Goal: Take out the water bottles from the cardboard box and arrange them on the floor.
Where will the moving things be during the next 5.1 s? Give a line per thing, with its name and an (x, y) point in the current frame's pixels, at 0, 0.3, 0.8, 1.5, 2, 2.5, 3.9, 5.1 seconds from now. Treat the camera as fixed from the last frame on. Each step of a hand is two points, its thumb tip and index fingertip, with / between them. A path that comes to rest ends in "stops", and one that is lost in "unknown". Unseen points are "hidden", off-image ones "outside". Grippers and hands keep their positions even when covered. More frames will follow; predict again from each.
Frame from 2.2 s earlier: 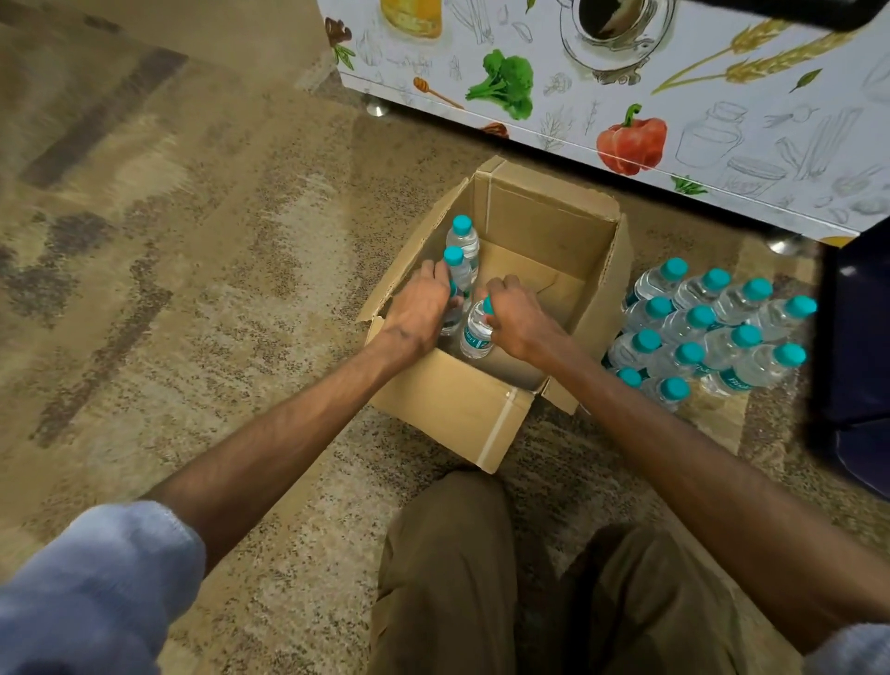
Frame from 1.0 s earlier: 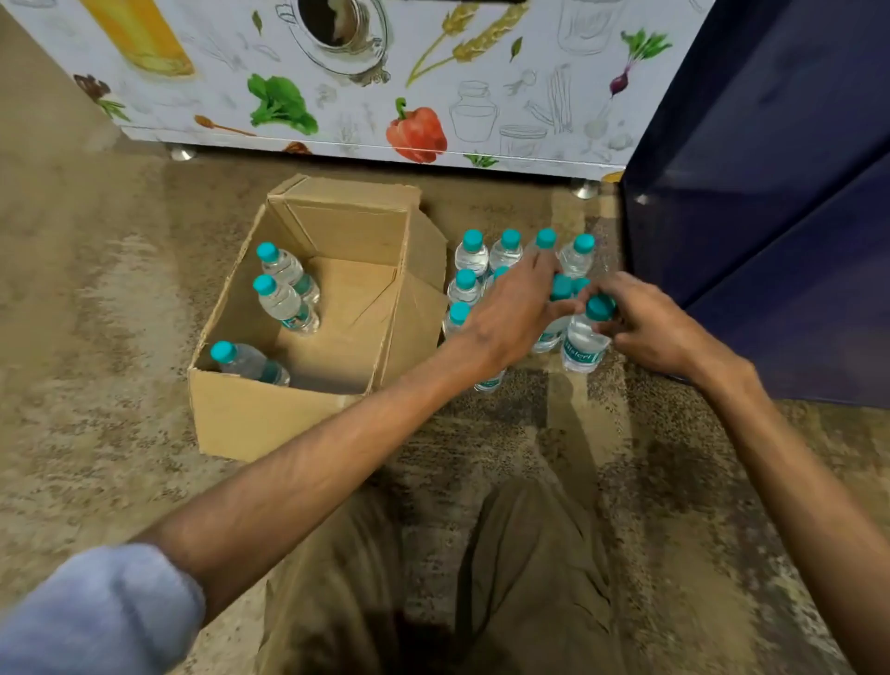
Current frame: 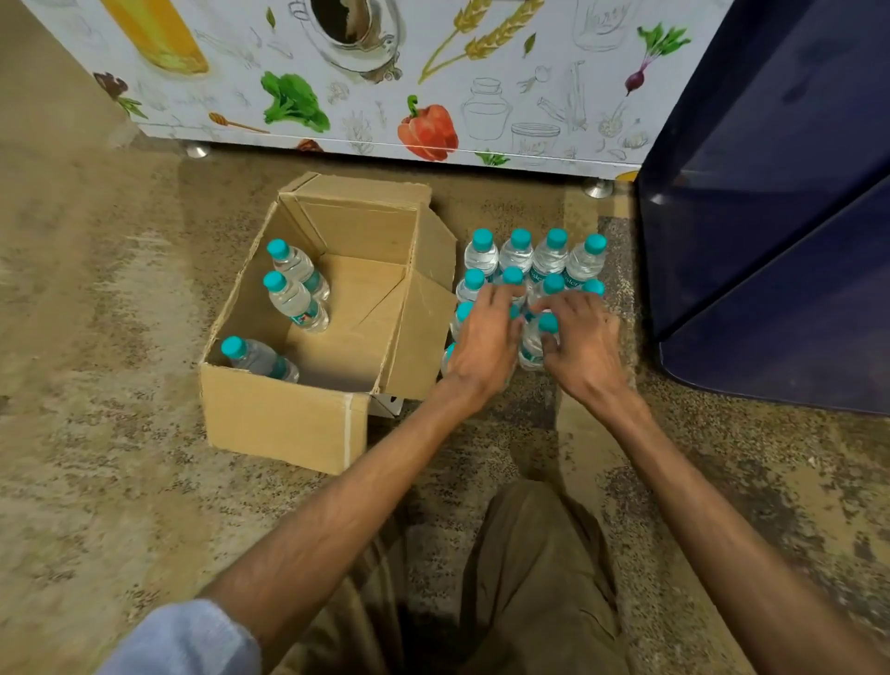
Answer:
small water bottle with teal cap: (259, 359) (259, 359) (261, 357) (263, 354) (323, 323) (494, 324) (534, 369) (534, 369)
small water bottle with teal cap: (295, 301) (295, 301) (295, 301) (297, 332) (378, 296) (565, 337) (572, 379) (572, 379)
small water bottle with teal cap: (299, 269) (299, 269) (299, 269) (299, 269) (299, 269) (299, 269) (299, 269) (303, 287)
left hand: (514, 319)/(520, 286) (391, 322)/(398, 305) (246, 354)/(249, 324) (257, 362)/(236, 347) (327, 305)/(291, 302) (521, 303)/(471, 288) (452, 306)/(448, 302) (282, 306)/(273, 261)
right hand: (551, 337)/(537, 308) (420, 343)/(407, 325) (290, 321)/(289, 289) (302, 333)/(290, 320) (375, 279)/(370, 268) (558, 323)/(550, 300) (507, 327)/(497, 305) (295, 281)/(284, 266)

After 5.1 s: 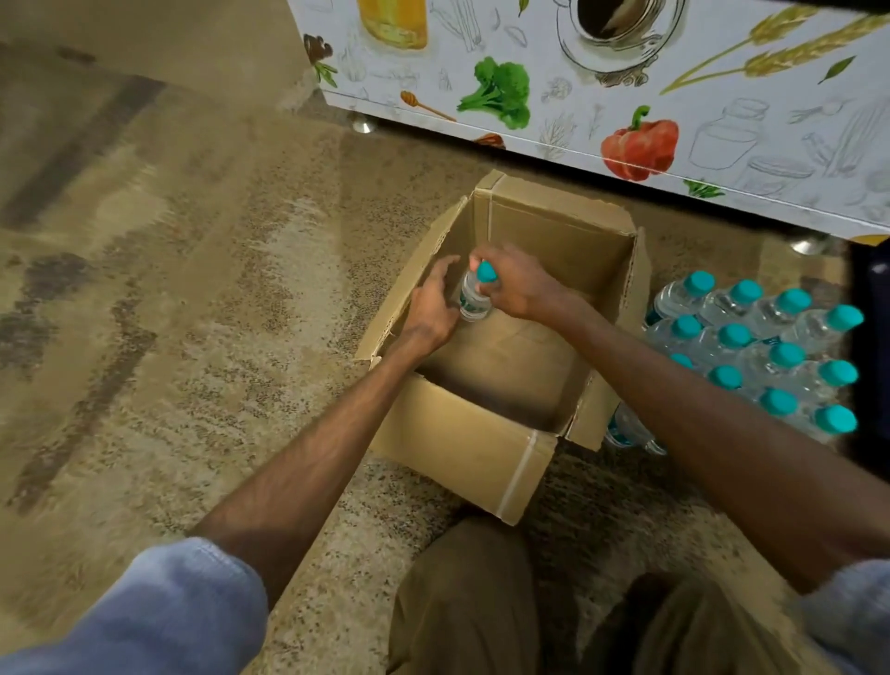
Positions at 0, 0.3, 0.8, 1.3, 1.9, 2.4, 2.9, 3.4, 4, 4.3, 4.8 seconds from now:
small water bottle with teal cap: (477, 292) (535, 281) (722, 403) (690, 472) (676, 470) stops
left hand: (458, 310)/(457, 260) (539, 313)/(527, 258) (775, 474)/(727, 394) (733, 525)/(692, 456) (698, 507)/(681, 465) (702, 505)/(680, 466) (709, 505)/(681, 462) (712, 495)/(687, 448) (834, 509)/(799, 444) outside outside
right hand: (481, 287)/(473, 268) (542, 267)/(536, 243) (777, 416)/(746, 377) (744, 515)/(708, 475) (705, 497)/(699, 453) (706, 491)/(720, 455) (710, 490)/(723, 452) (734, 498)/(762, 460) outside outside outside

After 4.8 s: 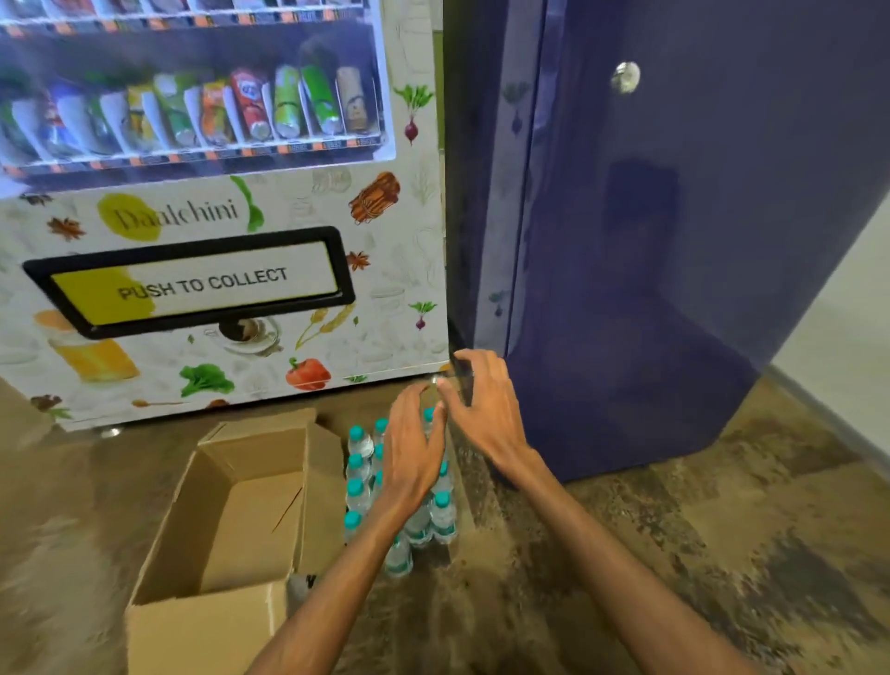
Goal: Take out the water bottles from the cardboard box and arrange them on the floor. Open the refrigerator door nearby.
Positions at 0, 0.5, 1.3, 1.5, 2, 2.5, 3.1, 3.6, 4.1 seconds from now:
dark blue refrigerator door: (681, 244) (681, 244) (681, 244) (681, 244) outside outside hidden hidden hidden
left hand: (437, 406)/(426, 383) (405, 259)/(398, 247) outside outside outside outside unknown
right hand: (442, 380)/(457, 358) (401, 241)/(416, 232) outside outside outside outside unknown

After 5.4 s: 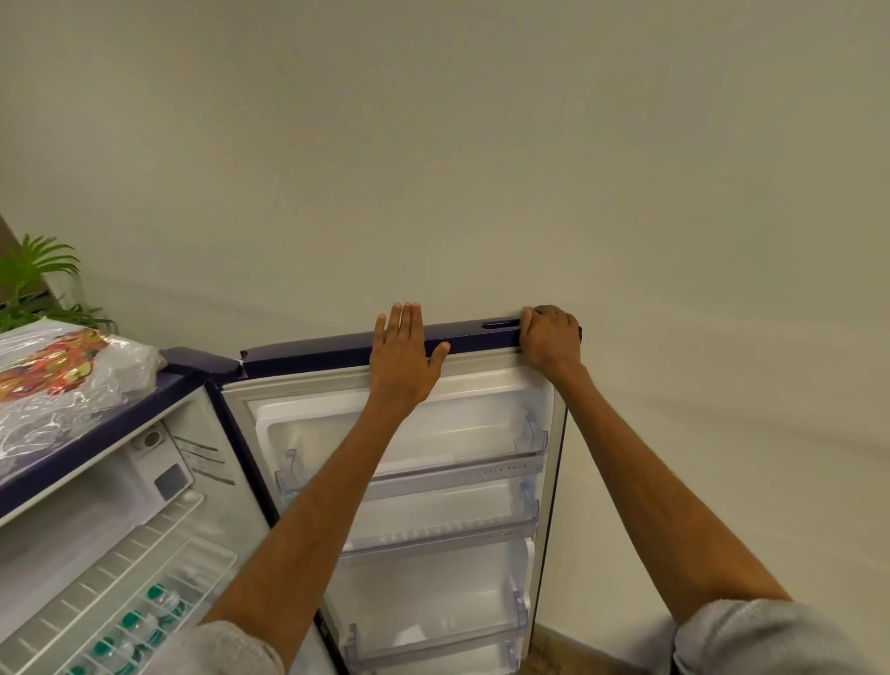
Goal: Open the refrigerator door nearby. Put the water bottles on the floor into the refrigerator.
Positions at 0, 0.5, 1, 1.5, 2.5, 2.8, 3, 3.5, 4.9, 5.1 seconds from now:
dark blue refrigerator door: (417, 494) (415, 487) (418, 485) (422, 499) (423, 474) stops
left hand: (446, 344)/(413, 304) (442, 334)/(415, 302) (440, 334)/(417, 303) (415, 352)/(398, 320) (135, 586)/(106, 563) (127, 640)/(90, 629) (141, 657)/(106, 649) outside unknown
right hand: (536, 316)/(532, 332) (529, 309)/(526, 321) (523, 307)/(520, 316) (468, 335)/(479, 315) (202, 539)/(193, 524) (185, 578)/(188, 561) (183, 606)/(185, 583) (192, 662)/(197, 646) unknown

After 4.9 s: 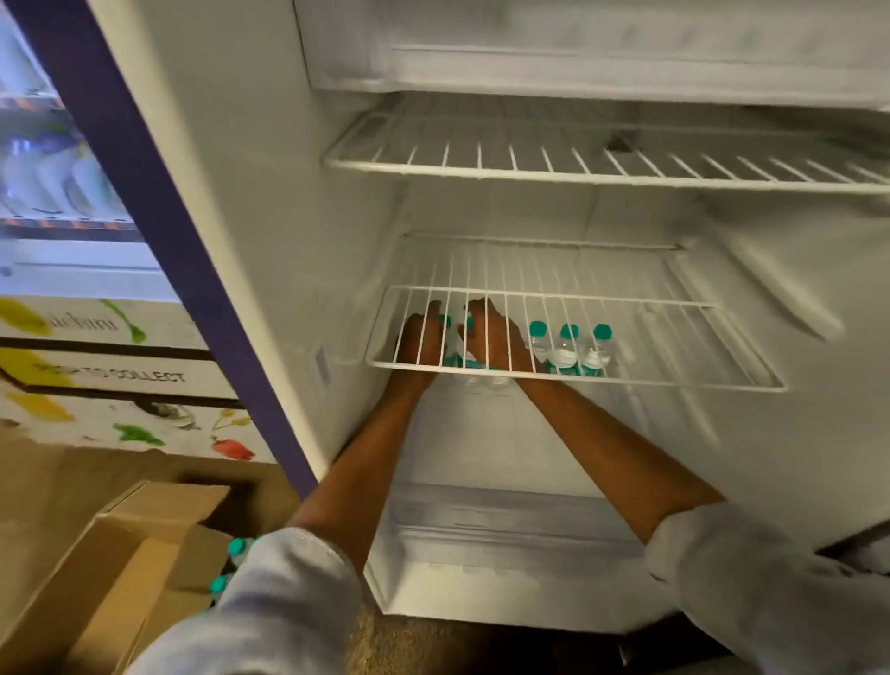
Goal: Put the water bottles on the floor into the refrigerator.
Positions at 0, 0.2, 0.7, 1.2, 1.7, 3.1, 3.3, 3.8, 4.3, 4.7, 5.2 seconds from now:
small water bottle with teal cap: hidden hidden hidden (438, 388) (422, 424) (414, 407) stops
small water bottle with teal cap: hidden hidden hidden (474, 412) (463, 450) (477, 470) stops
small water bottle with teal cap: (506, 341) (506, 341) (506, 341) (506, 341) (506, 341) (499, 366) (500, 377) (492, 427) (492, 435) stops
small water bottle with teal cap: (540, 347) (540, 347) (540, 347) (540, 347) (540, 347) (528, 364) (530, 376) (527, 430) stops
small water bottle with teal cap: (566, 351) (566, 351) (566, 351) (566, 351) (566, 351) (566, 351) (566, 351) (566, 351) (566, 351) (561, 354) (556, 367)
small water bottle with teal cap: (597, 351) (597, 351) (597, 351) (597, 351) (597, 351) (597, 351) (597, 351) (597, 351) (597, 351) (590, 364) (586, 374)

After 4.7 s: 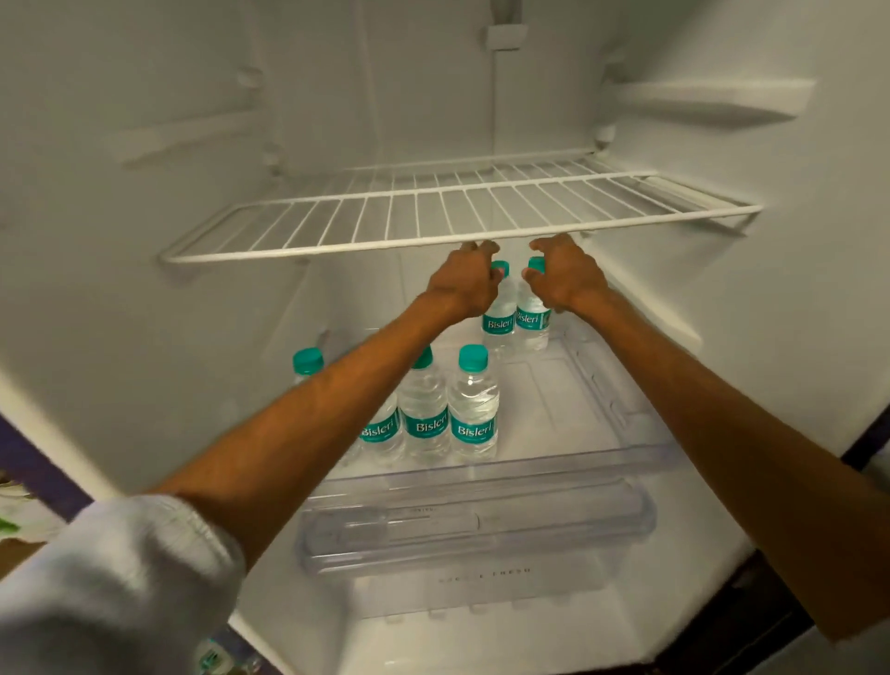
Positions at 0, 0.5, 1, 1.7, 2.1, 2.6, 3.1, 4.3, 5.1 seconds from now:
small water bottle with teal cap: (499, 306) (497, 323) (502, 334) (523, 402) (533, 402) (534, 408) (534, 408) hidden hidden
small water bottle with teal cap: (533, 305) (530, 316) (552, 331) (572, 394) (584, 397) (584, 413) (584, 413) hidden hidden
left hand: (501, 268)/(493, 246) (512, 293)/(513, 269) (511, 306)/(519, 286) (542, 361)/(551, 306) (552, 361)/(564, 315) (514, 347)/(527, 308) (488, 375)/(493, 350) outside outside
right hand: (524, 268)/(533, 242) (523, 292)/(527, 278) (542, 301)/(547, 287) (559, 348)/(565, 329) (569, 350)/(578, 327) (564, 345)/(569, 309) (536, 369)/(542, 331) outside outside

